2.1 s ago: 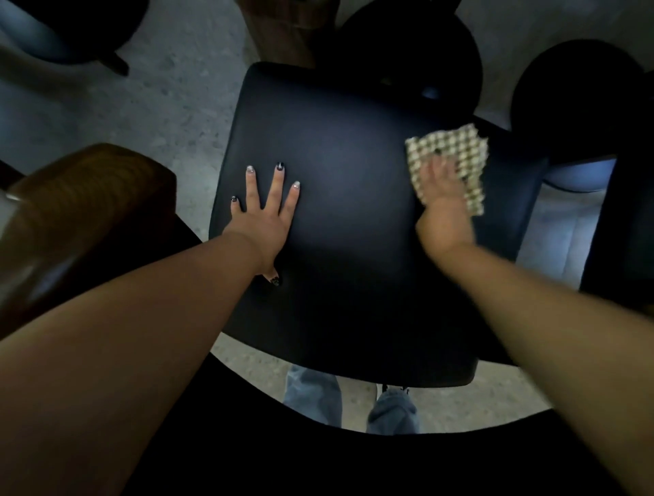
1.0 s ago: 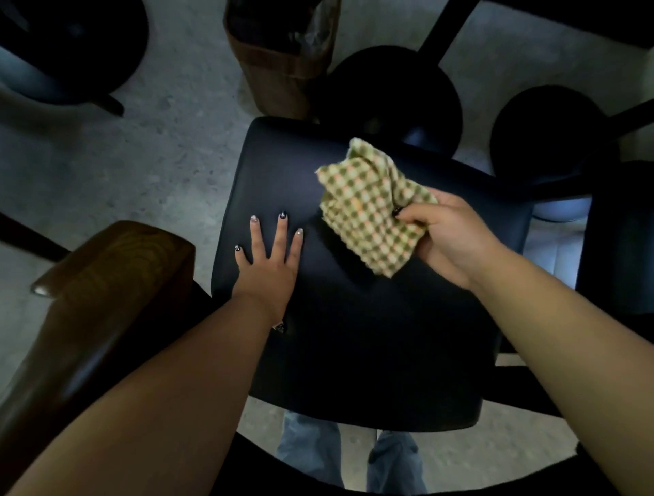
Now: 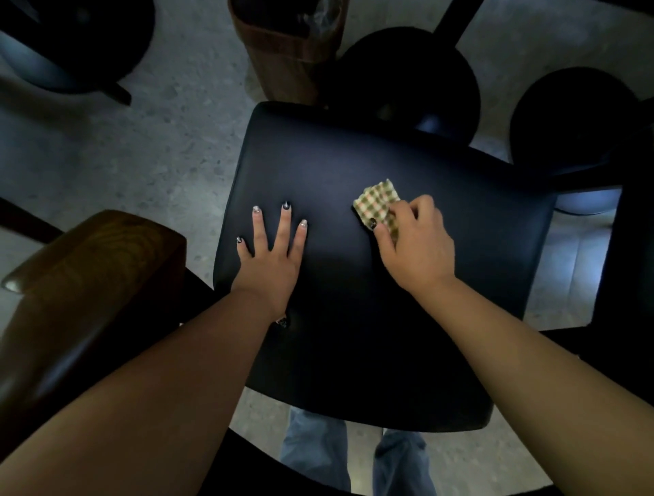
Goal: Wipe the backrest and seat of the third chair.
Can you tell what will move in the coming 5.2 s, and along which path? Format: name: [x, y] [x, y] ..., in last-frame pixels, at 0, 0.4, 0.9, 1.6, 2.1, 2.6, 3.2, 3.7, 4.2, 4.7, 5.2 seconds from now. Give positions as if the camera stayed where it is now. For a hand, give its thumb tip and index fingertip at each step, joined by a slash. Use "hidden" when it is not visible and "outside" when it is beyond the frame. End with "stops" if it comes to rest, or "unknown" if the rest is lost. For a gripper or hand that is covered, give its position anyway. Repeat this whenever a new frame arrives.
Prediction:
green and cream checked cloth: [379, 208] [406, 160] [369, 197] [544, 184] [365, 248] [380, 237] [471, 380] hidden hidden hidden hidden
left hand: [284, 312]/[298, 218] [289, 319]/[296, 218] [291, 318]/[298, 218] [290, 315]/[298, 217] [287, 311]/[299, 219] [287, 320]/[298, 219] [367, 283]/[359, 284] unknown
right hand: [380, 223]/[396, 210] [410, 181]/[416, 171] [376, 225]/[369, 209] [533, 193]/[542, 183] [375, 272]/[355, 259] [378, 264]/[379, 239] [446, 325]/[434, 323] unknown

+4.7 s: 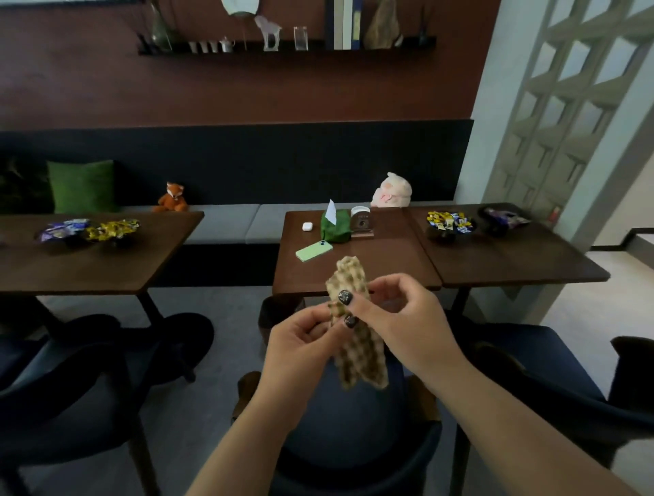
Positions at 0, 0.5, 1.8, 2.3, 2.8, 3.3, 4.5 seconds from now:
green and cream checked cloth: [357, 325] [325, 325] [356, 354] [338, 241] [341, 232] [344, 221] [337, 289]
left hand: [351, 324]/[353, 316] [263, 307]/[279, 312] [324, 336]/[333, 328] [261, 238]/[278, 232] [242, 232]/[262, 237] [276, 202]/[284, 205] [326, 238]/[335, 251]
right hand: [347, 296]/[362, 292] [377, 295]/[365, 289] [387, 295]/[381, 303] [431, 218]/[402, 210] [446, 195]/[411, 211] [419, 180]/[412, 183] [363, 245]/[351, 239]

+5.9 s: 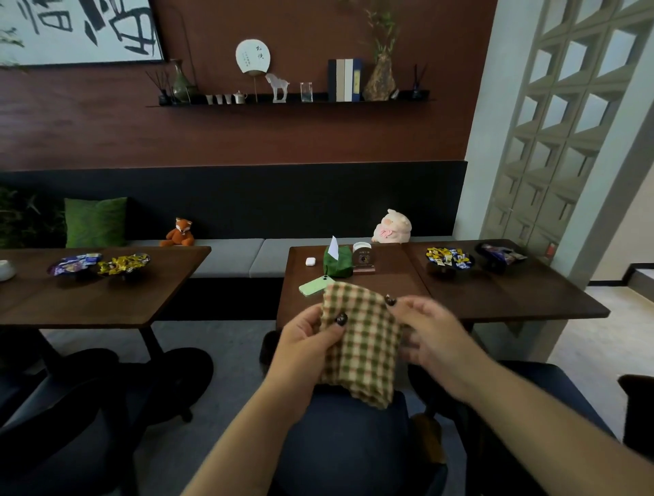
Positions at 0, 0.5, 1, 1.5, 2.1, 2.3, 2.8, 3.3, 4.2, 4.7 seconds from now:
green and cream checked cloth: [359, 342] [362, 349] [371, 383] [340, 448] outside outside outside [345, 462] [343, 425] [342, 369]
black padded chair with wooden armrests: [342, 452] [342, 452] [342, 452] [342, 452] [337, 480] [338, 484] [339, 477] [342, 440] [344, 414] [344, 414]
left hand: [343, 325]/[349, 310] [343, 327]/[348, 327] [354, 363]/[355, 358] [333, 432]/[320, 447] outside outside outside [319, 457]/[315, 466] [338, 417]/[332, 426] [326, 350]/[332, 352]
right hand: [387, 308]/[383, 308] [383, 310]/[380, 320] [379, 358]/[376, 353] [355, 436]/[356, 447] outside outside outside [354, 461]/[360, 469] [347, 405]/[357, 409] [354, 360]/[349, 364]

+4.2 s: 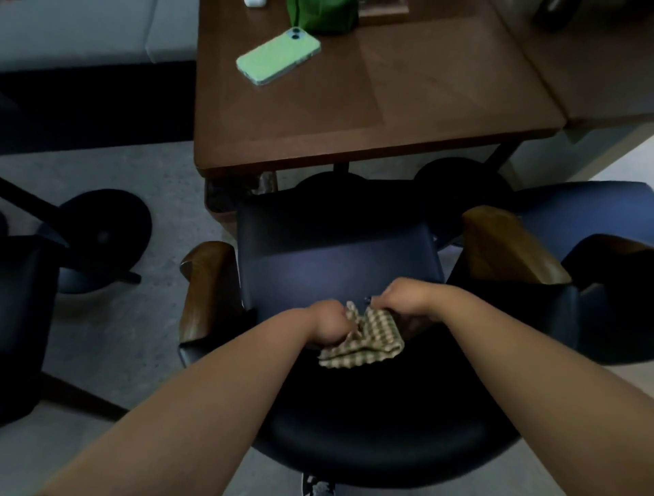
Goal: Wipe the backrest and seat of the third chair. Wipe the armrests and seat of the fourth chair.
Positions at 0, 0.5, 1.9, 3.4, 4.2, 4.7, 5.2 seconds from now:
green and cream checked cloth: [364, 339] [477, 416] hidden outside outside outside outside
left hand: [354, 325]/[344, 340] [398, 355]/[432, 355] unknown
right hand: [367, 300]/[388, 312] [527, 364]/[491, 366] unknown

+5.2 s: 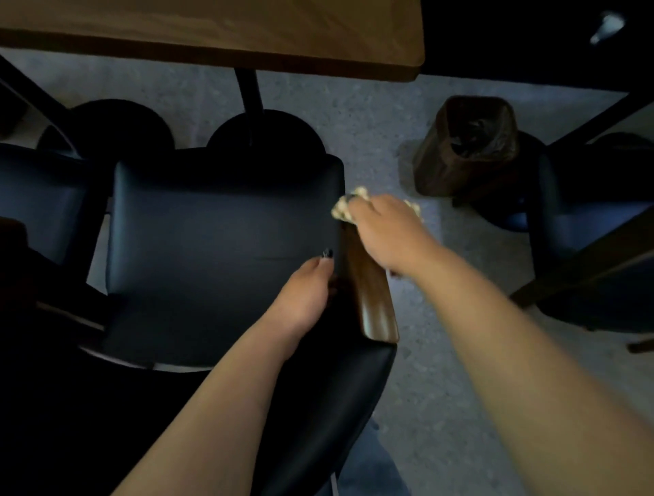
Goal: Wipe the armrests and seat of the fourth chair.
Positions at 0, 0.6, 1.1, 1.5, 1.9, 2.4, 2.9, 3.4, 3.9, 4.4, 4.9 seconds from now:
green and cream checked cloth: [364, 207] [384, 275] [429, 229] [362, 287] [362, 287] [380, 247] [382, 258] [371, 301] [382, 323] [298, 455] [347, 353]
left hand: [334, 251]/[348, 266] [365, 210]/[346, 228] [364, 213]/[349, 234] [360, 214]/[337, 233] [366, 211]/[354, 230] [369, 211]/[353, 225] [316, 274]/[314, 280] [311, 323]/[293, 291] [186, 451]/[188, 436] [103, 457]/[113, 410] outside/[12, 418]
right hand: [352, 204]/[350, 216] [378, 270]/[352, 279] [419, 237]/[405, 224] [370, 264]/[353, 268] [375, 262]/[355, 265] [384, 221]/[361, 224] [388, 224]/[367, 231] [356, 341]/[331, 326] [349, 367]/[341, 320] outside/[243, 442] [336, 382]/[358, 332]

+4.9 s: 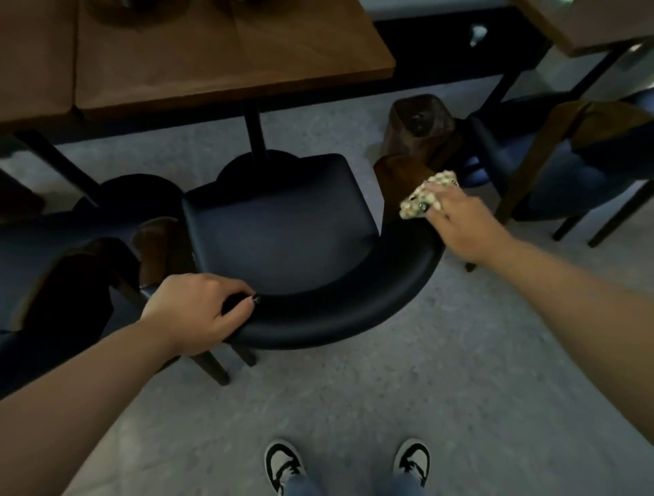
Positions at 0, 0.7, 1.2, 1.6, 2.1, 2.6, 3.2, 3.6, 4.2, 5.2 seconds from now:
green and cream checked cloth: [427, 195] [255, 303] [203, 302] [341, 308] [212, 269] [198, 269] [228, 230] [199, 260] [257, 243] [270, 250]
left hand: [254, 295]/[259, 290] [128, 263]/[150, 250] [139, 261]/[161, 261] [158, 274]/[128, 276] [125, 293]/[170, 296] [132, 292]/[175, 294] [133, 291]/[172, 288] [134, 294]/[174, 295] [139, 291]/[174, 292] [135, 289]/[162, 293]
right hand: [429, 207]/[427, 188] [199, 312]/[210, 298] [199, 339]/[174, 316] [353, 342]/[324, 337] [206, 258]/[198, 278] [189, 283]/[175, 280] [235, 238]/[230, 240] [198, 262]/[205, 281] [253, 234]/[253, 251] [268, 243]/[269, 258]

